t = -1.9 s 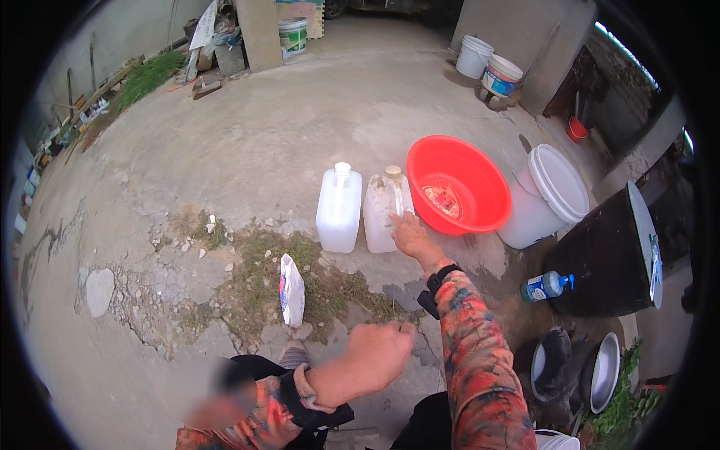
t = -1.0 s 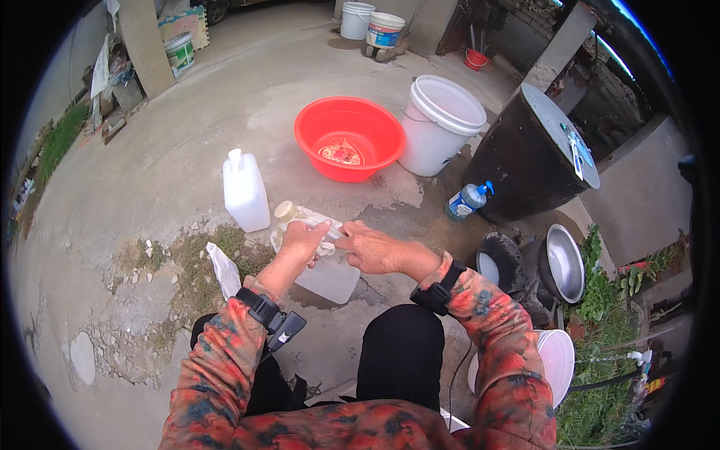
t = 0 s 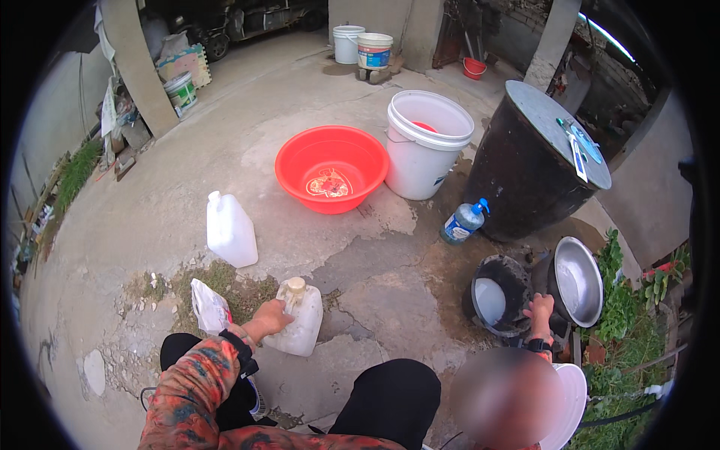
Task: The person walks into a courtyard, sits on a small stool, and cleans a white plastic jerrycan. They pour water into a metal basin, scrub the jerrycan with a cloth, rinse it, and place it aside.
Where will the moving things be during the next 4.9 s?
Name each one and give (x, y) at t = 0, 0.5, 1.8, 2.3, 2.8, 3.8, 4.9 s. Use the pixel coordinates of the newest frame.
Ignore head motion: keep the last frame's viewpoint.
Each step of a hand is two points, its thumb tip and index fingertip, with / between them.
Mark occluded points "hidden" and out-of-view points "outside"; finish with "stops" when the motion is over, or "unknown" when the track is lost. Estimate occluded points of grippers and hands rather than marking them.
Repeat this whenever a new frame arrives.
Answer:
dirty white jerrycan with tan cap: (296, 319) (297, 319) (283, 313) (264, 301) (276, 281) (335, 300) (333, 302)
metal basin: (577, 281) (577, 282) (396, 303) (353, 306) (342, 306) stops
left hand: (292, 318)/(283, 312) (297, 317)/(284, 316) (272, 309)/(263, 305) (251, 299)/(243, 295) (258, 275)/(253, 275) (318, 288)/(313, 295) (239, 300)/(245, 307)
right hand: (534, 296)/(542, 294) (567, 301)/(570, 308) (441, 336)/(441, 330) (400, 332)/(398, 325) (381, 339)/(379, 327) (430, 345)/(428, 350) (538, 420)/(545, 420)

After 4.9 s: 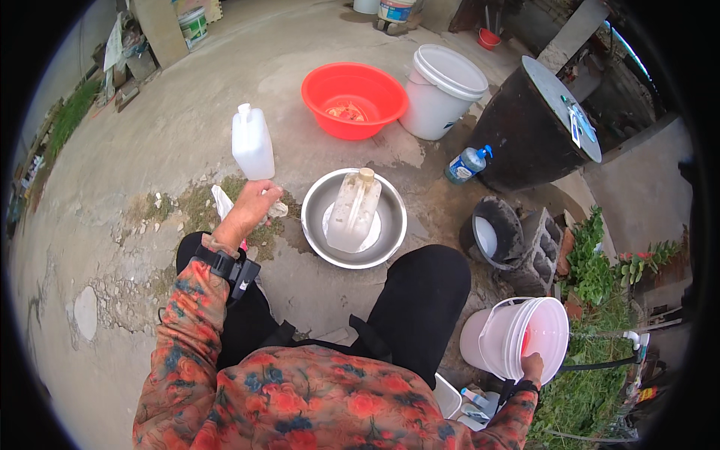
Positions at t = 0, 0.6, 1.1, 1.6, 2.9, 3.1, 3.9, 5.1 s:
red plastic water ladle: (526, 340) (526, 340) (526, 340) (526, 331) (529, 342) (538, 337) (510, 279) (406, 190)
small grayish cleaning cloth: (278, 209) (285, 212) (279, 212) (288, 218) (293, 224) (292, 224) (296, 224) (286, 235)
left hand: (280, 190)/(282, 199) (287, 194)/(286, 202) (285, 195)/(282, 203) (296, 201)/(290, 209) (301, 208)/(293, 214) (299, 208)/(292, 213) (302, 209)/(296, 212) (297, 220)/(290, 215)
right hand: (524, 356)/(530, 358) (517, 362)/(522, 361) (532, 354)/(528, 353) (513, 341)/(510, 340) (522, 363)/(524, 366) (535, 364)/(537, 366) (522, 335)/(522, 333) (453, 234)/(460, 217)

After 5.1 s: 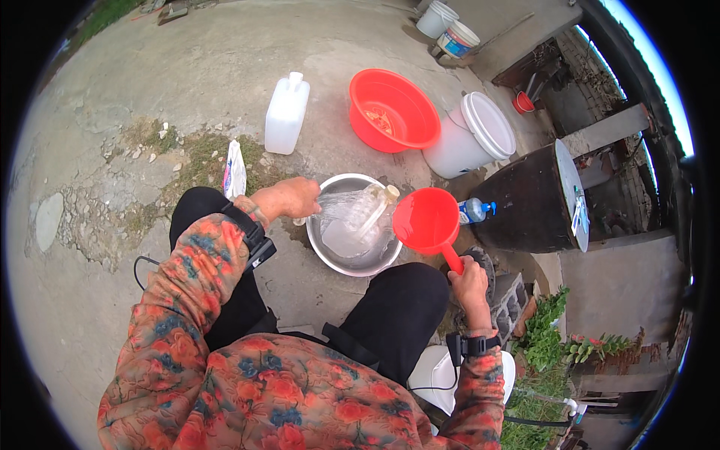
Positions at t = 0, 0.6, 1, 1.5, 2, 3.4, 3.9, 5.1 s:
red plastic water ladle: (428, 222) (439, 199) (439, 193) (444, 194) (509, 296) (480, 383) (511, 371) (410, 211)
left hand: (317, 211)/(309, 203) (317, 212)/(309, 204) (317, 212)/(309, 203) (316, 211)/(309, 202) (309, 208)/(301, 200) (295, 210)/(288, 202) (303, 214)/(295, 205) (300, 214)/(295, 204)
right hand: (452, 273)/(461, 261) (460, 253)/(471, 243) (460, 253)/(468, 238) (464, 263)/(474, 245) (482, 351)/(490, 351) (477, 405)/(478, 408) (499, 407)/(497, 409) (435, 251)/(441, 242)

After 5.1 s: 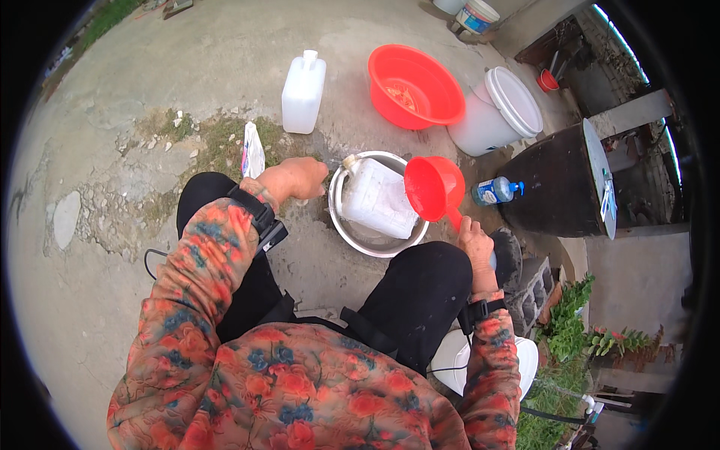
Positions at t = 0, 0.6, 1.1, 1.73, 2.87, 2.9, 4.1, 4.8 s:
red plastic water ladle: (435, 189) (532, 252) (515, 371) hidden hidden hidden hidden (500, 371)
small grayish cleaning cloth: hidden hidden (348, 172) (335, 177) (417, 189) (417, 190) (422, 178) (401, 210)
left hand: (319, 194)/(314, 184) (320, 190)/(315, 178) (354, 185)/(346, 174) (330, 178)/(340, 170) (431, 169)/(435, 170) (429, 170)/(433, 171) (346, 181)/(342, 186) (359, 181)/(356, 178)
right hand: (461, 232)/(467, 223) (513, 311)/(526, 307) (510, 385)/(516, 390) (487, 335)/(494, 321) (493, 168)/(463, 153) (500, 169)/(468, 152) (423, 180)/(420, 171) (408, 215)/(411, 203)

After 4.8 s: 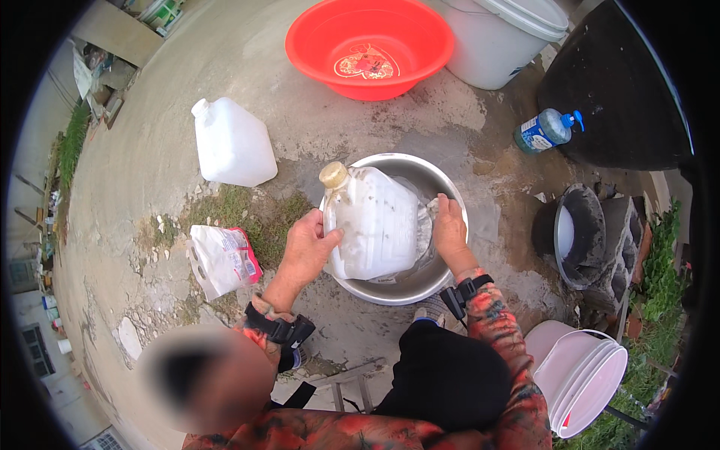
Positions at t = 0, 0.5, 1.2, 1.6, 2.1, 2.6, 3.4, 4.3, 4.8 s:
dirty white jerrycan with tan cap: (371, 223) (369, 221) (373, 209) (386, 207) (390, 212) (371, 211) (374, 222) (361, 224) (367, 225)
small grayish cleaning cloth: (429, 215) (414, 222) (381, 204) (397, 231) (396, 264) (419, 218) (405, 178) (379, 201) (416, 219)
left hand: (338, 234)/(335, 228) (355, 231)/(351, 231) (369, 229)/(362, 227) (386, 231)/(375, 231) (392, 229)/(376, 233) (363, 222)/(349, 222) (378, 236)/(361, 231) (355, 227)/(340, 226) (345, 226)/(332, 227)
right hand: (440, 218)/(439, 199) (415, 245)/(411, 225) (388, 237)/(378, 218) (410, 248)/(399, 235) (409, 288)/(398, 274) (422, 244)/(420, 231) (406, 189)/(406, 173) (398, 227)/(392, 205) (411, 232)/(409, 221)

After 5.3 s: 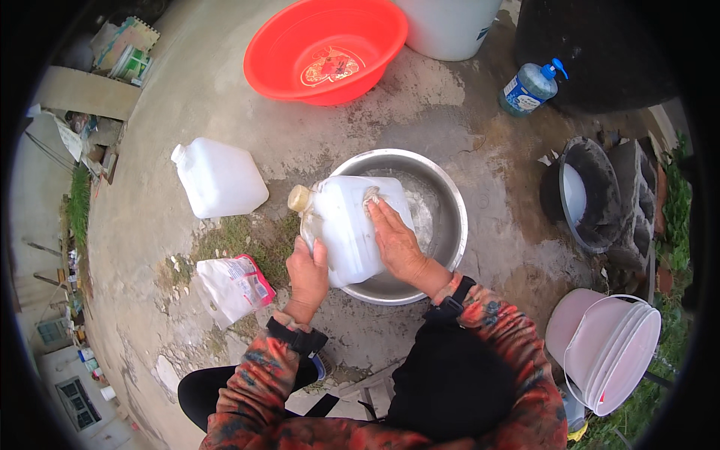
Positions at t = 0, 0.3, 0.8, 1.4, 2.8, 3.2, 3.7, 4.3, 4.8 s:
dirty white jerrycan with tan cap: (354, 227) (352, 228) (348, 228) (357, 225) (369, 244) (381, 246) (373, 244) stops
small grayish cleaning cloth: (371, 198) (373, 205) (378, 215) (384, 175) (372, 243) (398, 237) (386, 238) (386, 229) (381, 217)
left hand: (318, 241)/(313, 241) (313, 242)/(310, 240) (311, 239)/(307, 239) (343, 239)/(328, 235) (368, 281)/(361, 269) (377, 281)/(368, 269) (376, 278)/(368, 266) (375, 276)/(366, 264) (365, 279)/(359, 265)
right hand: (380, 232)/(371, 206) (380, 241)/(366, 213) (396, 240)/(383, 218) (398, 217)/(387, 193) (405, 246)/(387, 241) (438, 233)/(421, 231) (402, 241)/(395, 237) (405, 227)/(397, 224) (396, 223)/(391, 217)

